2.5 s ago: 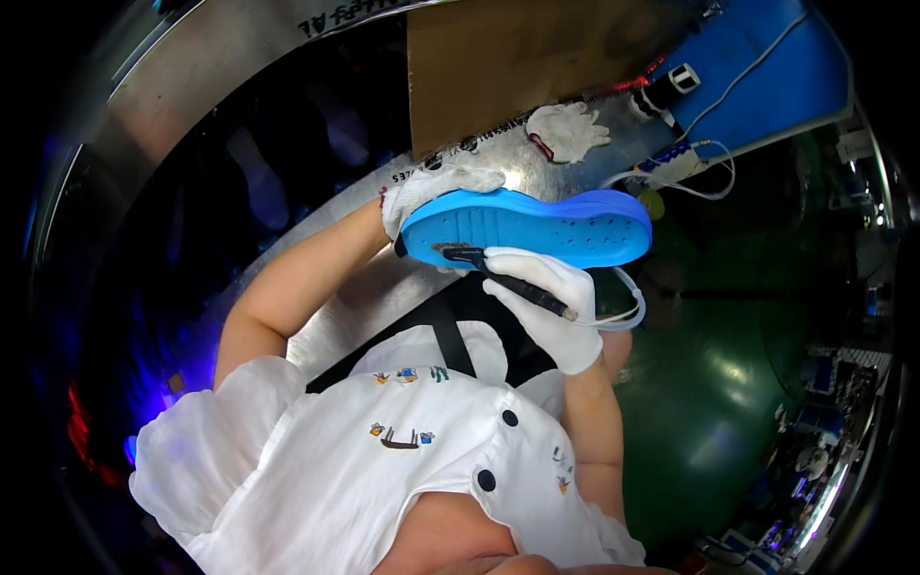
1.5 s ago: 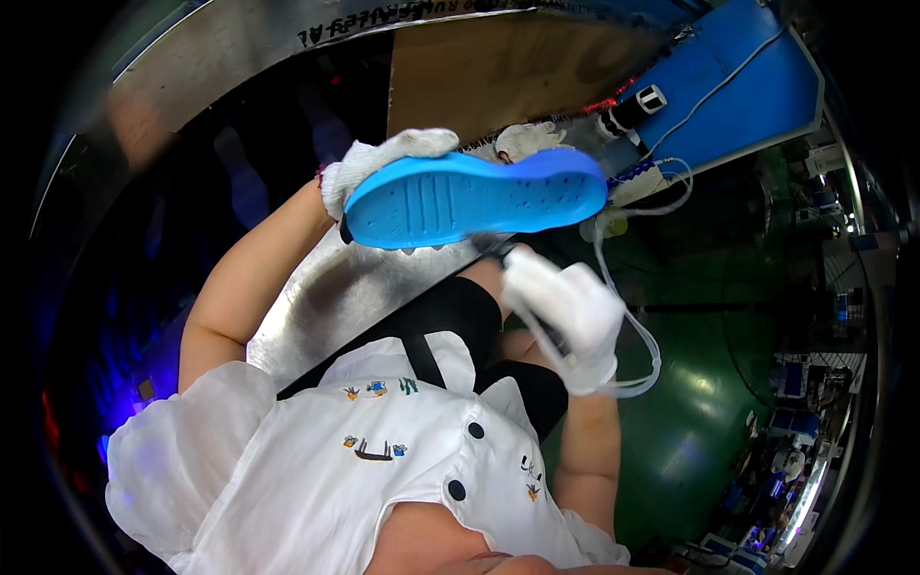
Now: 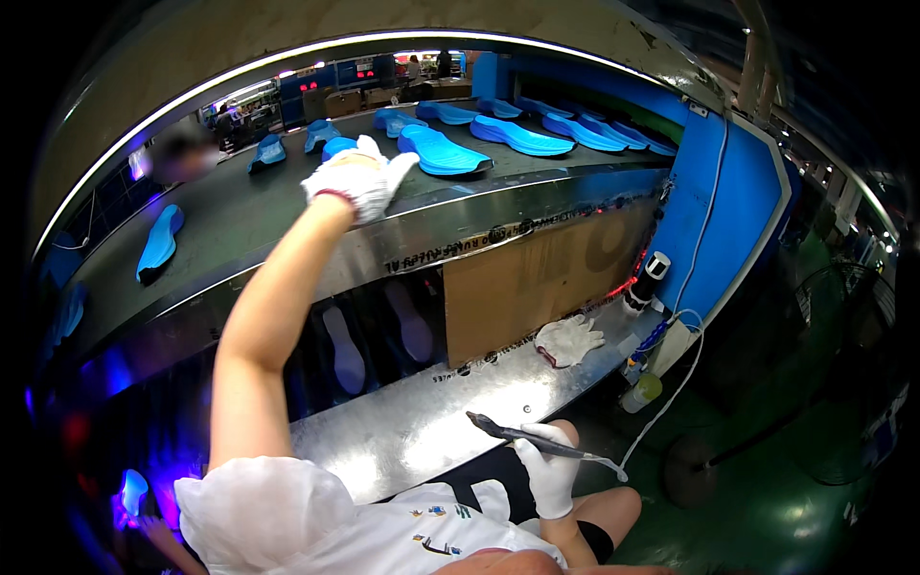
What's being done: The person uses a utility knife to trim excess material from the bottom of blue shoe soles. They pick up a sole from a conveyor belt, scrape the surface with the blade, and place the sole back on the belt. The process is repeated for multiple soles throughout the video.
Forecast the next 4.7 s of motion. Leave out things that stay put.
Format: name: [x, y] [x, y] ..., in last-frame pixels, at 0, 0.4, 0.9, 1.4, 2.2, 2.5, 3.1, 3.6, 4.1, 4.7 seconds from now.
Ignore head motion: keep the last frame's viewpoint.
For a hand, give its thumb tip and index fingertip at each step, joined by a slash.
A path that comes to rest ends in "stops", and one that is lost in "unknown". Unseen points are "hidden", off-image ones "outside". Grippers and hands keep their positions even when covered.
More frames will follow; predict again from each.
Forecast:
black brush tool with tube: [529, 438] [517, 436] [568, 433] [520, 386] [508, 423] [518, 409] [508, 418] [471, 453] [477, 474] [512, 443]
blue shoe sole: [344, 149] [383, 175] stops
blue shoe sole: [160, 241] [164, 237] [333, 319] [484, 390] [498, 383] [495, 377] [485, 374] [497, 375] [517, 416] [507, 398]
left hand: [398, 159]/[362, 154] [141, 275]/[138, 271] [385, 435]/[381, 427] [440, 397]/[469, 403] [446, 394]/[499, 401] [445, 391]/[491, 392] [431, 387]/[492, 387] [441, 362]/[505, 383] [473, 367]/[498, 381] [476, 353]/[484, 372]
right hand: [517, 440]/[526, 425] [507, 442]/[511, 427] [561, 435]/[568, 425] [512, 387]/[517, 389] [490, 410]/[495, 399] [486, 417]/[489, 408] [484, 421]/[488, 414] [472, 444]/[479, 431] [481, 471]/[472, 457] [510, 461]/[497, 441]

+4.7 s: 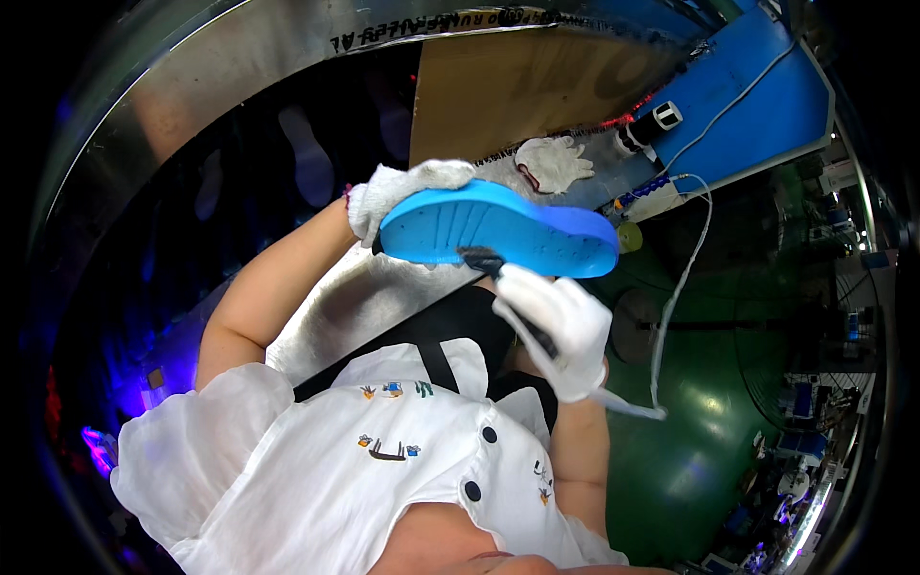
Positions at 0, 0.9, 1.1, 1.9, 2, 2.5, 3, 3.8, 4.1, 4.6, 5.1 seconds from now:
black brush tool with tube: [512, 299] [570, 305] [540, 283] [520, 283] [510, 280] [499, 262] [433, 264] [597, 290] [527, 263] [475, 291] [488, 268]
blue shoe sole: [496, 231] [371, 113] outside outside outside outside stops
blue shoe sole: hidden hidden hidden hidden hidden hidden hidden [271, 219] [440, 237] [454, 228] [475, 216]
left hand: [464, 169]/[466, 194] [235, 116]/[412, 112] [138, 40]/outside outside outside unknown
right hand: [506, 320]/[496, 298] [543, 317]/[564, 292] [535, 291]/[551, 271] [507, 287]/[518, 268] [498, 287]/[509, 267] [495, 268]/[500, 254] [425, 276]/[430, 257] [596, 285]/[601, 272] [527, 256]/[526, 258] [463, 275]/[472, 268] [480, 266]/[486, 252]

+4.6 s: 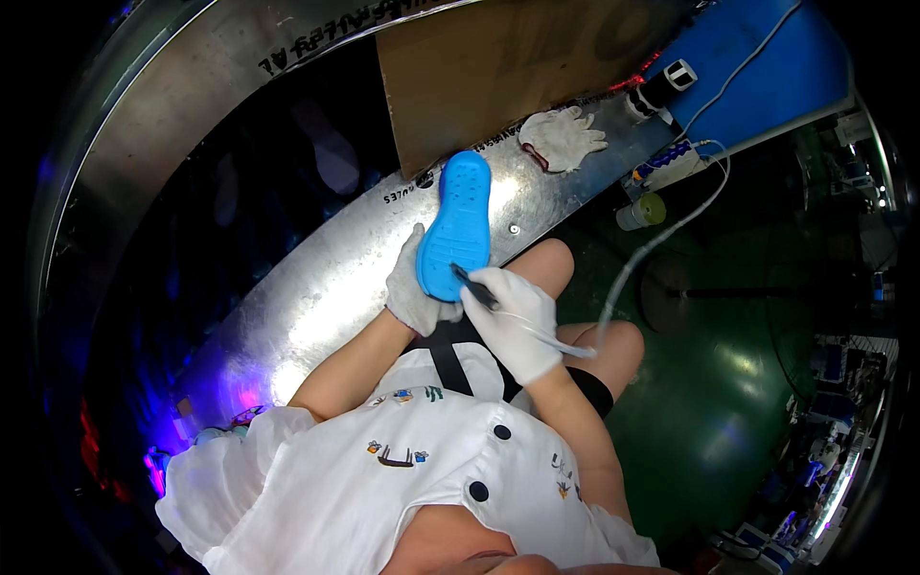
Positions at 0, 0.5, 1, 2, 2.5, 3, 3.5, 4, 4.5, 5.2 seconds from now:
black brush tool with tube: [486, 296] [493, 281] [511, 287] [500, 353] [543, 328] [514, 332] [531, 297] [411, 295] [428, 290] [587, 281]
blue shoe sole: [457, 226] [473, 215] [461, 197] [510, 256] [498, 228] [466, 193] hidden hidden hidden hidden
left hand: [411, 227]/[463, 237] [412, 224]/[494, 234] [411, 208]/[477, 202] [474, 215]/[489, 214] [459, 193]/[477, 192] [389, 208]/[468, 206] unknown
right hand: [471, 279]/[480, 271] [485, 280]/[488, 264] [470, 304]/[479, 292] [497, 350]/[485, 332] [535, 340]/[530, 322] [503, 330]/[516, 313] [515, 308]/[526, 283] [394, 307]/[398, 279] [406, 305]/[410, 280] [577, 281]/[585, 267]

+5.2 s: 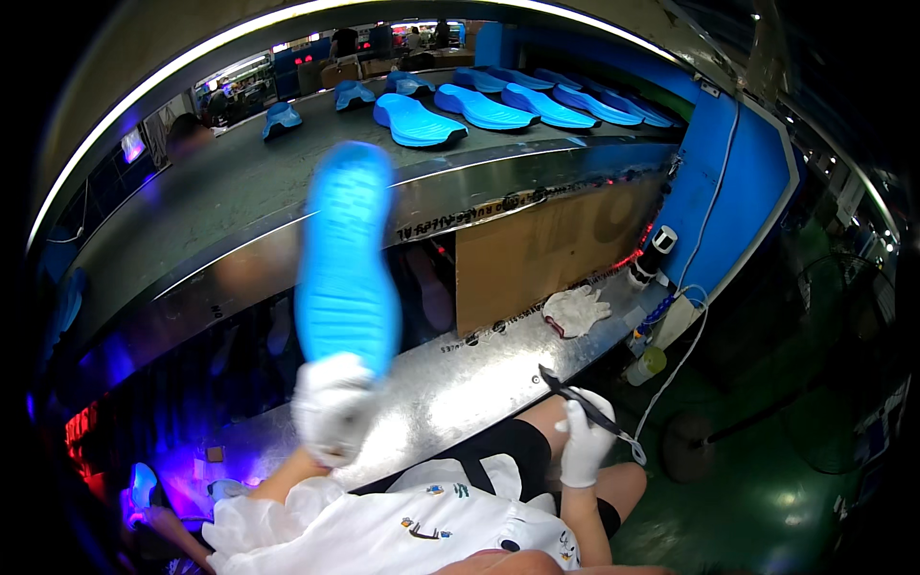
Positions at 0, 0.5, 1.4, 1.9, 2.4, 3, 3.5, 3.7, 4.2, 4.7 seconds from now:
black brush tool with tube: [581, 402] [539, 372] [533, 369] [503, 413] [473, 426] [498, 426] [504, 440] [504, 439] [505, 428] [522, 436]
blue shoe sole: [346, 262] [480, 374] [504, 364] [493, 350] [493, 339] [520, 397] [512, 380] [505, 374] [492, 372] [490, 354]
left hand: [373, 391]/[368, 392] [442, 381]/[450, 376] [456, 375]/[508, 394] [458, 350]/[511, 361] [442, 329]/[508, 344] [502, 347]/[512, 360] [494, 334]/[509, 341] [488, 331]/[503, 337] [444, 324]/[486, 340] [463, 304]/[469, 318]
right hand: [573, 402]/[579, 393] [536, 372]/[537, 378] [528, 367]/[532, 363] [482, 409]/[490, 397] [466, 426]/[475, 417] [485, 432]/[484, 415] [502, 441]/[494, 424] [502, 440]/[494, 423] [505, 434]/[496, 417] [521, 439]/[514, 422]

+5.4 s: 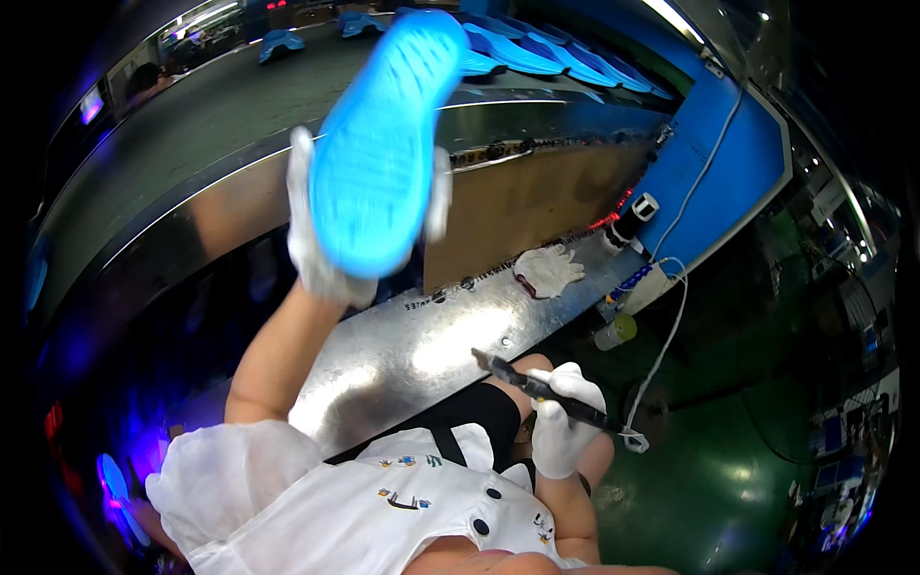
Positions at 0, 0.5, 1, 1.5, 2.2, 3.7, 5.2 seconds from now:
black brush tool with tube: [543, 391] [509, 363] [436, 369] [479, 355] [504, 327] [462, 372] [474, 402]
blue shoe sole: [385, 144] [326, 66] [326, 66] [326, 66] [326, 66] hidden hidden
blue shoe sole: hidden hidden hidden [63, 238] [466, 331] [476, 302] [487, 342]
left hand: [293, 136]/[425, 140] [139, 185]/[145, 161] unknown
right hand: [538, 404]/[552, 380] [500, 370]/[506, 355] [430, 381]/[433, 361] [466, 361]/[472, 345] [496, 323]/[501, 335] [459, 369]/[466, 356] [464, 410]/[461, 389]

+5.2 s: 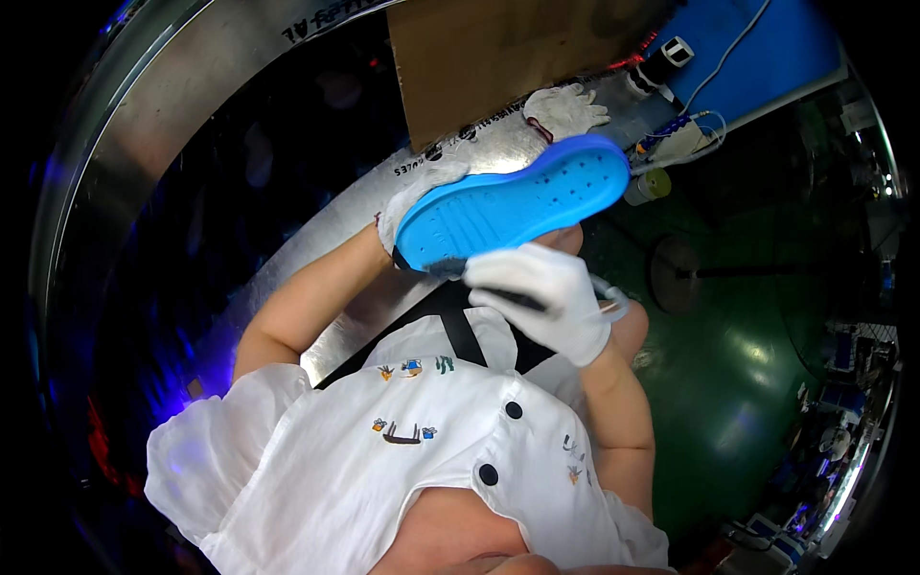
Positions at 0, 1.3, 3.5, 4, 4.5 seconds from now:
black brush tool with tube: [496, 289] [564, 254] [469, 269] [494, 259] [583, 244]
blue shoe sole: [507, 206] [490, 180] hidden hidden hidden
left hand: [458, 160]/[498, 187] [434, 138]/[458, 150] unknown
right hand: [484, 299]/[478, 274] [560, 270]/[553, 249] [461, 277]/[464, 254] [480, 265]/[486, 245] [578, 246]/[582, 232]

